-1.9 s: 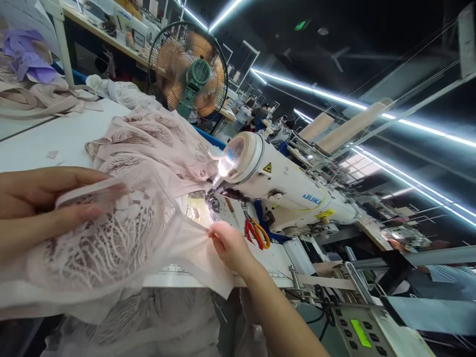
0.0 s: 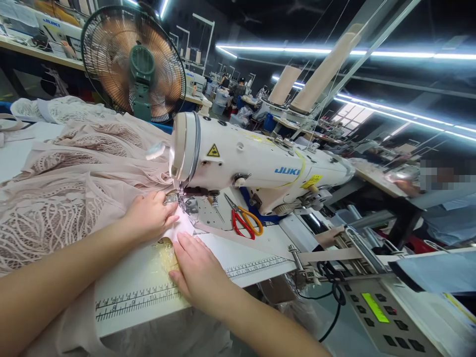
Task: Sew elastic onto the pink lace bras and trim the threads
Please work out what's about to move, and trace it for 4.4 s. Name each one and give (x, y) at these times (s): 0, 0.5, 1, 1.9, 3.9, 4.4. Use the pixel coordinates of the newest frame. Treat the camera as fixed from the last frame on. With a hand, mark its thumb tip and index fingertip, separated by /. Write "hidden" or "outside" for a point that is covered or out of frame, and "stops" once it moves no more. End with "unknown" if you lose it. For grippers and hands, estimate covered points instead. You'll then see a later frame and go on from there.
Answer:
pink lace bra: (63, 226) (77, 222) (77, 217) (70, 212) (99, 274) (99, 286)
left hand: (175, 214)/(174, 207) (156, 238)/(177, 228) (154, 224)/(173, 222) (150, 208)/(163, 204) (176, 188)/(169, 187) (167, 232)/(173, 221)
right hand: (168, 273)/(172, 242) (158, 264)/(165, 231) (162, 264)/(168, 236) (146, 280)/(150, 258) (142, 276)/(132, 253) (167, 270)/(165, 248)

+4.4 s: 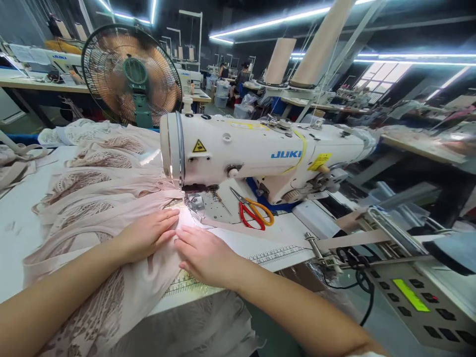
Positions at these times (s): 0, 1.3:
pink lace bra: (119, 283) (121, 256)
left hand: (174, 230)/(181, 220) (175, 214)/(179, 208)
right hand: (177, 266)/(174, 245) (181, 258)/(183, 229)

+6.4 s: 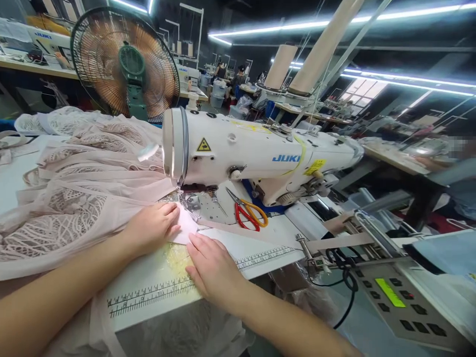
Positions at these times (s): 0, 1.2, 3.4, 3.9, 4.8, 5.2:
pink lace bra: (71, 223) (82, 207) (96, 264) (103, 268) (101, 271) (107, 260)
left hand: (178, 224)/(179, 213) (164, 223)/(173, 215) (145, 206)/(151, 205) unknown
right hand: (187, 266)/(184, 245) (172, 253)/(176, 234) (180, 233)/(176, 233) (143, 281)/(137, 253) (162, 266)/(161, 244) (164, 271)/(163, 248)

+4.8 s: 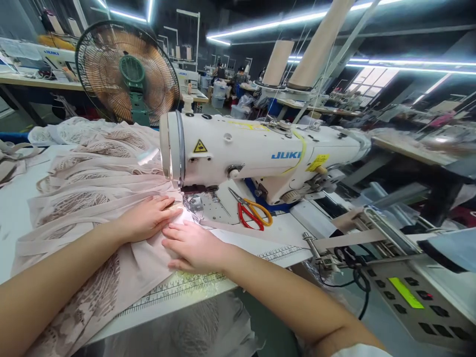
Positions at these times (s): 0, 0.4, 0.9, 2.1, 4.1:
pink lace bra: (108, 273) (114, 263) (114, 259) (114, 251) (97, 222)
left hand: (170, 216)/(180, 212) (167, 213)/(176, 209) (170, 211)/(178, 206) (170, 208)/(177, 205) (93, 282)/(101, 262)
right hand: (166, 267)/(165, 246) (168, 272)/(167, 250) (172, 271)/(169, 242) (187, 243)/(187, 242) (185, 259)/(180, 242)

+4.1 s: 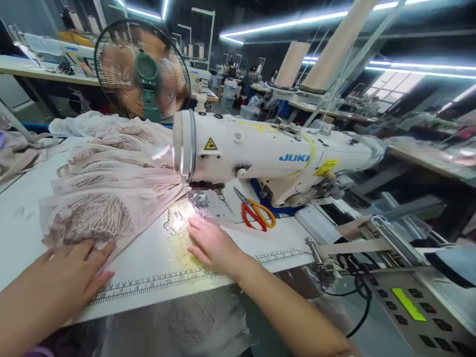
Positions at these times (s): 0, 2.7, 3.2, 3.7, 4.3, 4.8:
pink lace bra: (108, 210) (114, 173) stops
pink lace bra: (190, 322) (105, 243) (95, 218) (91, 223) (101, 214) (98, 210)
left hand: (102, 264)/(110, 247) (109, 215)/(120, 201) (185, 229)/(187, 215) (184, 223)/(188, 211) (169, 233)/(186, 223) (168, 223)/(183, 214)
right hand: (188, 251)/(184, 235) (178, 225)/(176, 228) (197, 263)/(191, 246) (189, 267)/(188, 247) (174, 255)/(180, 234) (173, 247)/(178, 226)

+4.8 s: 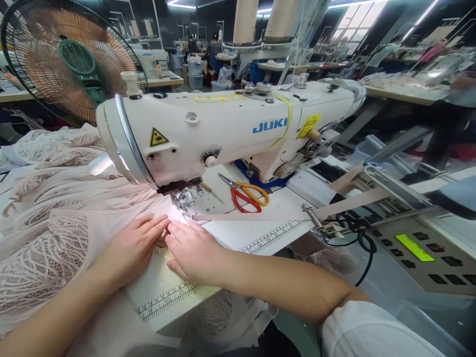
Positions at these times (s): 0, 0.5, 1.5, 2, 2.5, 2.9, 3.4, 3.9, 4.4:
pink lace bra: (63, 253) (67, 248) (67, 273) outside (69, 313) (102, 302) (103, 297) (107, 290) (104, 281)
left hand: (153, 238)/(169, 223) (152, 224)/(164, 213) (44, 320)/(64, 278) unknown
right hand: (165, 263)/(166, 237) (162, 260)/(164, 233) outside (218, 277)/(211, 287) (184, 244)/(182, 243) (159, 287)/(156, 251) (160, 270)/(162, 246) (180, 273)/(175, 242) (182, 263)/(178, 238)

